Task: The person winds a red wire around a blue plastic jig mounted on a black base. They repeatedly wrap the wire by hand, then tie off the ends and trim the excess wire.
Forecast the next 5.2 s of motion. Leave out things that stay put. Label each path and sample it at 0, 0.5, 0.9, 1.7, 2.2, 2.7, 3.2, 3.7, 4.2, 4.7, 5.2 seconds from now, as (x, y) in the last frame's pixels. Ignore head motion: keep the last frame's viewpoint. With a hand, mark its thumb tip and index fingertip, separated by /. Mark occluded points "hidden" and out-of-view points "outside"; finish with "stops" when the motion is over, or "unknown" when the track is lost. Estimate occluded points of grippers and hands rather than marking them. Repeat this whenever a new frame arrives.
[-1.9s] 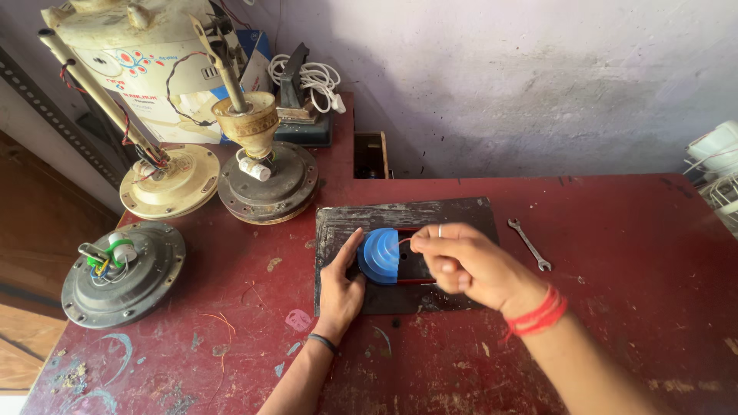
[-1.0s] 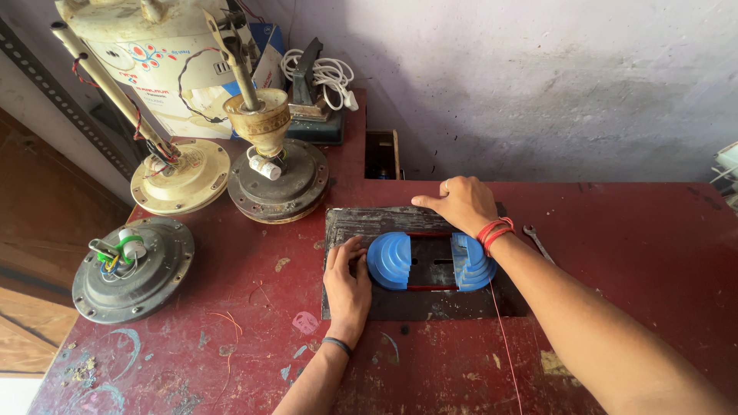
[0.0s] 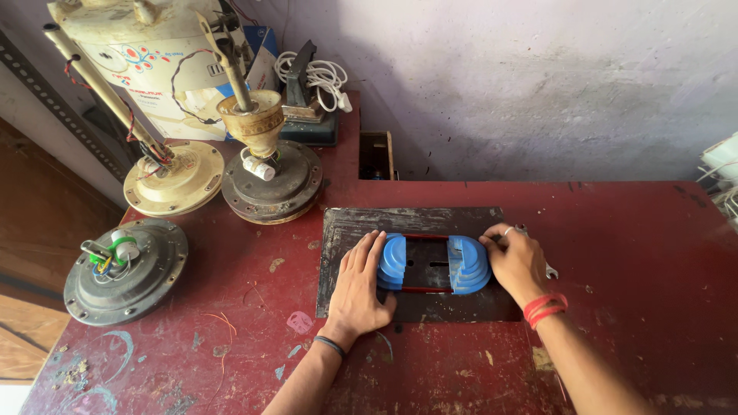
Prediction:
blue plastic winding jig on black base: (423, 264) (424, 264) (421, 260) (422, 261) (419, 276) (421, 275) (407, 288) (410, 284) stops
thin red winding wire: (429, 290) (431, 289) (430, 287) (427, 288) (419, 305) (398, 313) (412, 308) (439, 273) (417, 275) (437, 281) (435, 298)
left hand: (389, 296)/(381, 231) (411, 293)/(380, 231) (411, 291)/(377, 231) (419, 308)/(381, 233) (401, 294)/(378, 231) (406, 297)/(384, 236) (397, 299)/(384, 235) (392, 301)/(368, 234) (373, 299)/(358, 237) (362, 292)/(365, 238) (403, 312)/(372, 234)
right hand: (486, 240)/(487, 240) (499, 271)/(492, 257) (486, 291)/(485, 275) (401, 325)/(414, 306) (366, 343)/(377, 332) (411, 326)/(411, 325) (395, 255)/(397, 253) (345, 222)/(361, 213) (331, 238)/(358, 215) (373, 227)/(394, 216) (441, 236)/(447, 247)

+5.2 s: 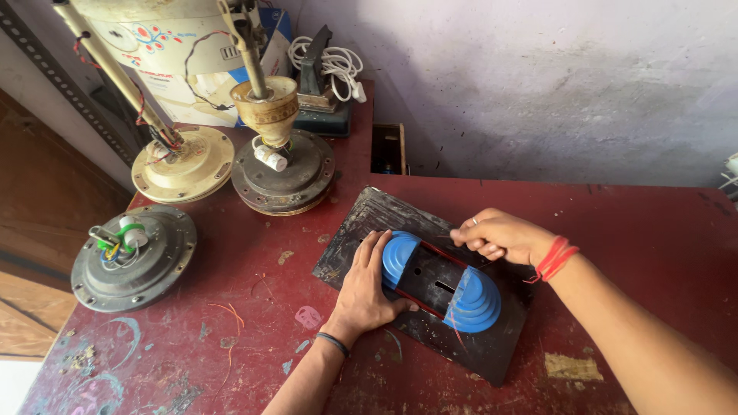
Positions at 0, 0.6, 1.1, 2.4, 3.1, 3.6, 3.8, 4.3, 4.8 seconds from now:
blue plastic winding jig on black base: (429, 281) (435, 262) stops
thin red winding wire: (447, 296) (470, 297) (472, 296) (438, 283) stops
left hand: (416, 309)/(386, 229) (417, 293)/(381, 225) (410, 291)/(393, 227) (413, 289)/(390, 226) (409, 287)/(389, 225) (418, 302)/(390, 229) (421, 299)/(391, 229) (416, 294)/(387, 229) (406, 289)/(391, 232)
right hand: (456, 233)/(462, 245) (457, 189)/(457, 200) (454, 184)/(454, 192) (513, 255)/(506, 251) (472, 304)/(478, 289) (414, 307)/(425, 291) (403, 313)/(416, 298) (395, 311)/(404, 300) (382, 320)/(389, 306)

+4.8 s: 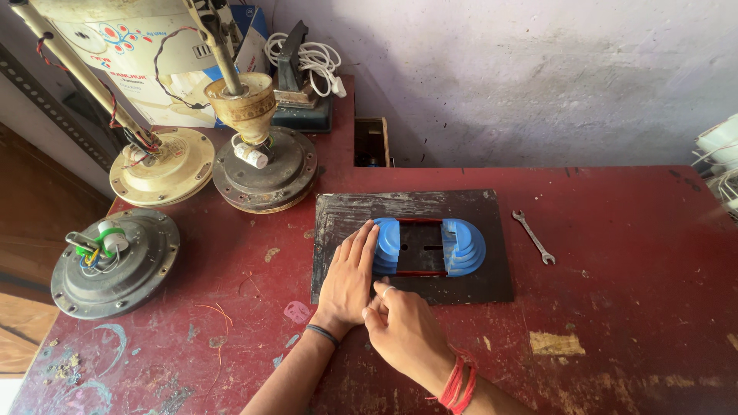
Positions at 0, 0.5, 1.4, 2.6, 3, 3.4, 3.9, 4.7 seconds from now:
thin red winding wire: (421, 274) (397, 287) (379, 210) (424, 275) stops
left hand: (390, 280)/(373, 224) (378, 278)/(375, 226) (352, 249)/(356, 220) (358, 263)/(361, 227) (400, 279)/(366, 217) (402, 280)/(368, 217) (409, 292)/(375, 217) (389, 280)/(376, 224)
right hand: (367, 311)/(374, 297) (407, 297)/(407, 299) (395, 194)/(411, 188) (479, 222)/(485, 227) (492, 247)/(491, 243) (476, 282)/(482, 270) (420, 302)/(432, 285) (365, 317)/(365, 308)

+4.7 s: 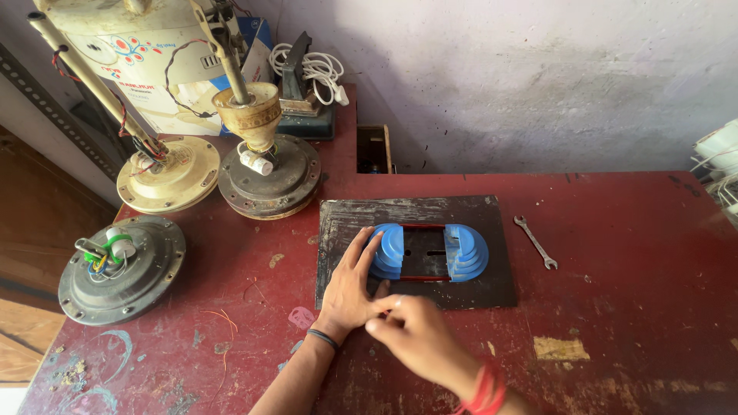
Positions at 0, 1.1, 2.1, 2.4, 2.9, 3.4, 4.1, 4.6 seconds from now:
thin red winding wire: (424, 279) (492, 286) (424, 280) (423, 280) (426, 280) (427, 280) (402, 293) (402, 242)
left hand: (391, 287)/(378, 232) (353, 251)/(356, 235) (352, 256)/(353, 250) (353, 266)/(357, 234) (394, 288)/(381, 226) (414, 294)/(372, 227) (372, 284)/(372, 225) (357, 277)/(364, 231)
right hand: (367, 324)/(366, 315) (406, 187)/(424, 186) (484, 230)/(479, 220) (488, 264)/(484, 253) (442, 302)/(449, 288) (378, 322)/(387, 296) (427, 304)/(425, 310) (420, 236)/(424, 231)

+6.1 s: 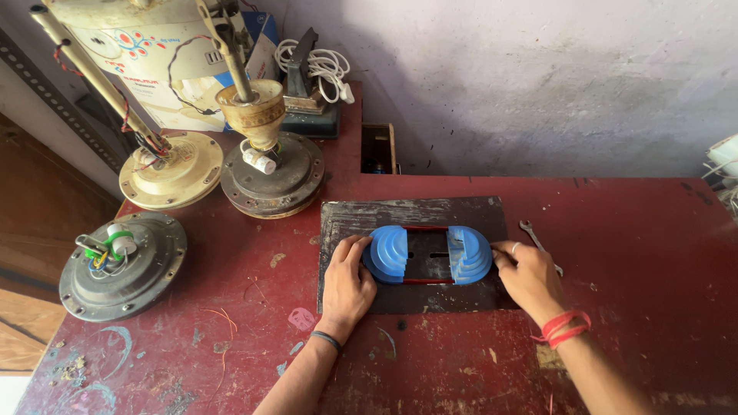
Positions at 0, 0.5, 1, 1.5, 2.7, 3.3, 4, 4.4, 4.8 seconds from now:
thin red winding wire: (428, 281) (426, 280) (427, 280) (429, 281) (419, 270) (489, 282) (427, 280) stops
left hand: (357, 270)/(368, 237) (375, 282)/(374, 227) (415, 304)/(376, 228) (422, 301)/(374, 228) (360, 276)/(368, 228) (354, 249)/(354, 229) (359, 272)/(367, 228) (387, 287)/(375, 226) (407, 286)/(374, 226)
right hand: (496, 250)/(491, 244) (477, 285)/(480, 274) (411, 314)/(421, 302) (380, 333)/(396, 327) (444, 278)/(442, 286) (401, 194)/(418, 192) (460, 220)/(470, 215) (496, 247)/(488, 240) (485, 285)/(486, 275)

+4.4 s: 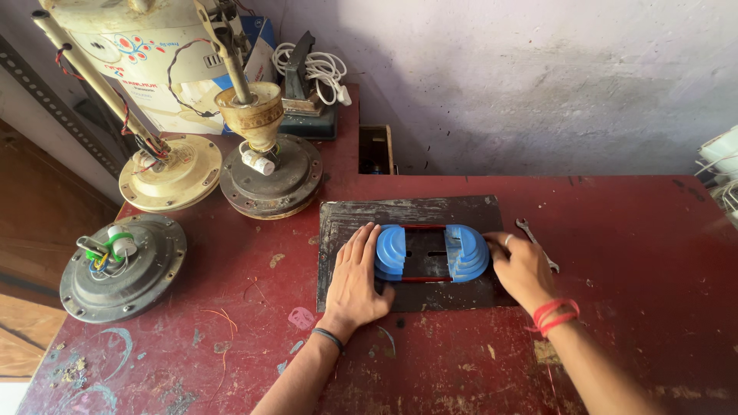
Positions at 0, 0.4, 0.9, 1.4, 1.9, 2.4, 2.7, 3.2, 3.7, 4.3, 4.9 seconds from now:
thin red winding wire: (427, 279) (427, 279) (425, 279) (427, 281) (406, 296) (418, 234) (493, 274) (490, 281) (428, 281) stops
left hand: (386, 286)/(375, 225) (407, 285)/(374, 224) (415, 300)/(376, 225) (421, 294)/(373, 227) (378, 283)/(379, 229) (359, 275)/(374, 233) (353, 269)/(359, 229) (361, 262)/(358, 244) (355, 253)/(358, 245) (355, 253)/(360, 244) (382, 287)/(381, 225)
right hand: (495, 246)/(487, 239) (484, 284)/(485, 273) (419, 318)/(432, 303) (377, 333)/(385, 315) (431, 310)/(429, 323) (451, 216)/(451, 219) (427, 183)/(430, 180) (410, 180)/(427, 185) (415, 194)/(435, 194) (481, 230)/(482, 230) (484, 288)/(486, 276)

